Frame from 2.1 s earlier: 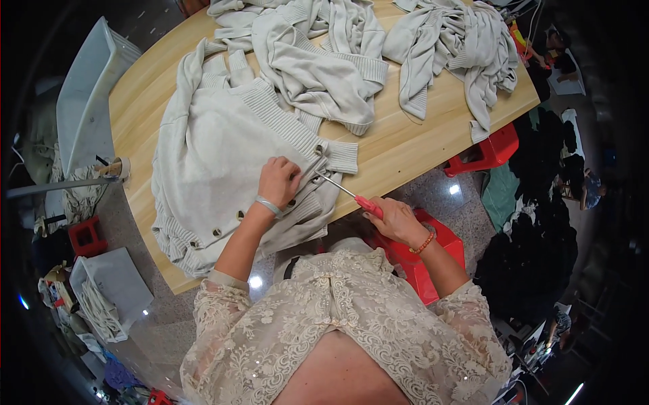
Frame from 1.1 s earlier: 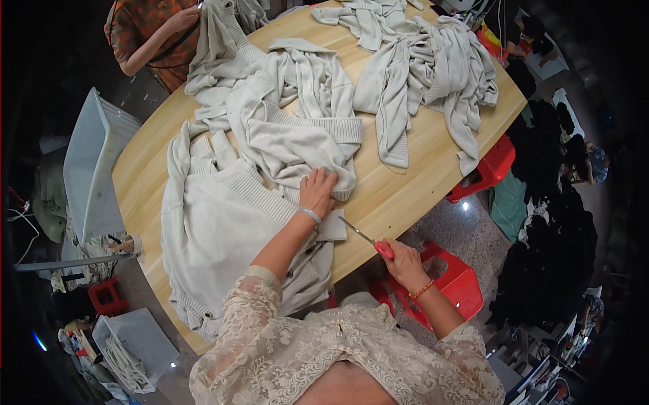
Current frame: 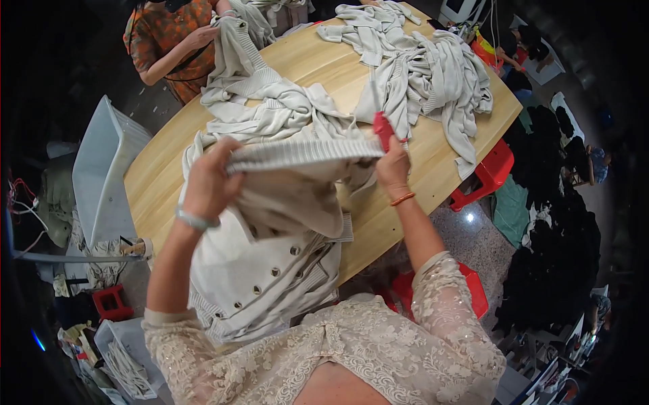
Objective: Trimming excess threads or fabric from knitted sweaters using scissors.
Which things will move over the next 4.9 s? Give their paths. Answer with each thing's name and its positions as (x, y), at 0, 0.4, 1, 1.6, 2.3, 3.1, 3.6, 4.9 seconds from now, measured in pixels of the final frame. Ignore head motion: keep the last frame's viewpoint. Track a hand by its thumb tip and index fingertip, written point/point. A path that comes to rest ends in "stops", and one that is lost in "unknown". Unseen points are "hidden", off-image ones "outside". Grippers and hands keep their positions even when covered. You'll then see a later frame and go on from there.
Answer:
red-handled tool with long metal tip: (381, 124) (500, 67) (308, 210) (234, 299) (266, 226) (311, 183) (339, 219) (305, 275)
light grey buttoned knit sweater: (299, 172) (327, 72) (240, 176) (210, 238) (220, 237) (236, 239) (230, 245) (222, 260)
left hand: (238, 172)/(237, 147) (174, 4)/outside (122, 165)/(121, 157) (191, 284)/(172, 261) (173, 317)/(175, 316) (205, 320)/(195, 314) (307, 242)/(294, 220) (266, 294)/(242, 279)
right hand: (385, 150)/(384, 141) (473, 102)/(495, 83) (316, 239)/(313, 222) (255, 305)/(253, 295) (291, 242)/(289, 233) (329, 195)/(335, 189) (351, 228)/(350, 217) (321, 283)/(317, 274)

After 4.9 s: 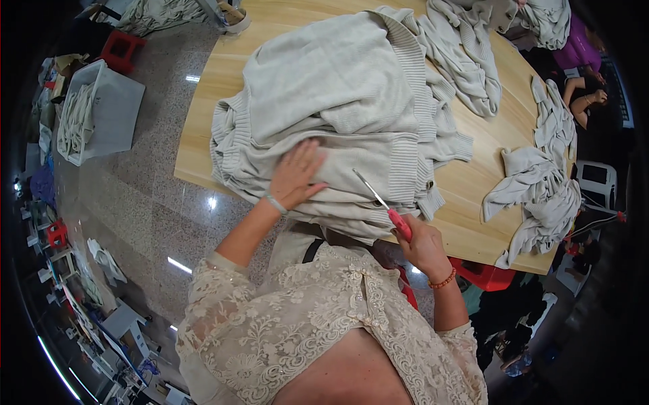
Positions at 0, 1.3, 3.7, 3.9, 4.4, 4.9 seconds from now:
red-handled tool with long metal tip: (391, 213) (277, 180) (500, 112) (487, 129) (456, 45) (429, 57)
light grey buttoned knit sweater: (330, 116) (332, 108) (355, 95) (351, 101) (346, 96) (355, 103)
left hand: (325, 184)/(323, 150) (244, 147)/(237, 131) (236, 119)/(244, 102) (261, 115)/(265, 97) (310, 153)/(337, 151) (343, 163)/(355, 139)
right hand: (397, 233)/(403, 224) (300, 200)/(305, 190) (491, 120)/(491, 127) (476, 149)/(476, 151) (442, 65)/(443, 77) (422, 89)/(431, 93)

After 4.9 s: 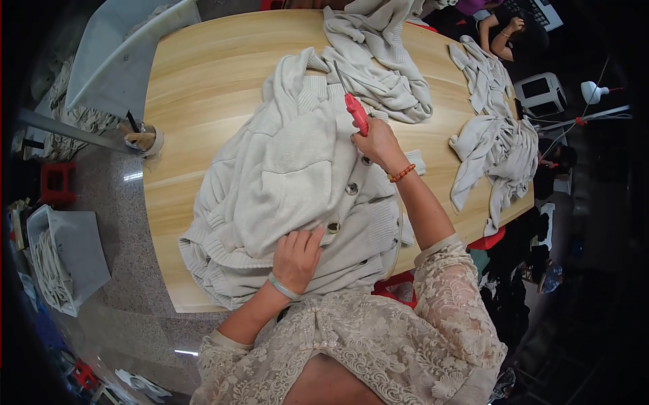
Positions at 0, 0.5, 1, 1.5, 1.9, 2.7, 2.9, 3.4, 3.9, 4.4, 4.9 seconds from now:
red-handled tool with long metal tip: (349, 99) (339, 137) (420, 154) (422, 202) (407, 230) (317, 284) (340, 279) (353, 275) (353, 272) (329, 277) (369, 267)
left hand: (319, 253)/(320, 231) (275, 268)/(283, 261) (228, 296)/(232, 292) (256, 280)/(252, 274) (252, 277)/(247, 274) (254, 278)/(245, 270) (287, 276)/(280, 265) (289, 270)/(288, 262) (283, 285)/(277, 287) (273, 262)/(269, 258) (314, 257)/(311, 251)
right hand: (355, 138)/(364, 134) (352, 177)/(355, 161) (424, 191)/(426, 178) (419, 225)/(432, 217) (409, 244)/(410, 229) (339, 293)/(330, 281) (361, 286)/(350, 275) (369, 283)/(363, 271) (369, 284)/(363, 271) (348, 289)/(350, 279) (381, 281)/(380, 269)

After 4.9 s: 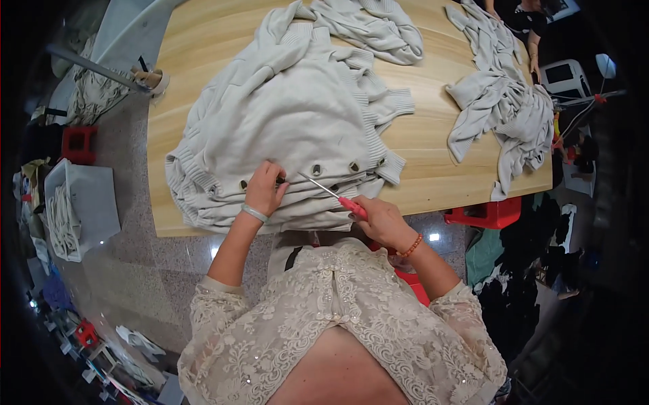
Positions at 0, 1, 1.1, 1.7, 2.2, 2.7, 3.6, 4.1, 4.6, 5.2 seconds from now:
red-handled tool with long metal tip: (341, 199) (361, 213) (365, 214) (383, 213) (396, 215) (409, 209) (444, 215) (406, 296) (393, 311) (390, 310)
left hand: (285, 184)/(281, 175) (316, 183)/(316, 174) (319, 181)/(321, 172) (343, 177)/(345, 171) (363, 169)/(365, 168) (364, 177)/(364, 174) (292, 185)/(298, 158) (284, 168)/(289, 143) (267, 158)/(276, 132) (271, 168)/(285, 144)
right hand: (353, 217)/(355, 204) (370, 232)/(375, 223) (372, 231)/(377, 222) (387, 232)/(392, 225) (399, 231)/(404, 226) (407, 226)/(412, 221) (434, 222)/(432, 224) (400, 297)/(401, 299) (391, 309)/(388, 310) (392, 311)/(394, 309)

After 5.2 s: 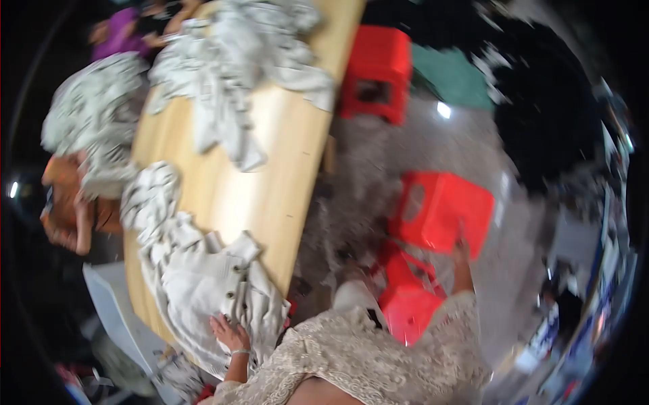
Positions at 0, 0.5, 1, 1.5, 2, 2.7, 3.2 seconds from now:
light grey buttoned knit sweater: (208, 299) (208, 299) (208, 299) (216, 317) (207, 323) (215, 311) (209, 319)
left hand: (243, 325)/(226, 312) (252, 330)/(233, 318) (249, 355)/(230, 353) (233, 366)/(222, 359) (200, 367)/(191, 361) (251, 370)/(242, 369) (250, 374)/(246, 373)
right hand: (463, 234)/(464, 230) (447, 222)/(451, 215) (266, 266)/(252, 260) (257, 268)/(235, 261) (201, 251)/(196, 248) (223, 272)/(229, 253) (208, 265)/(218, 264)

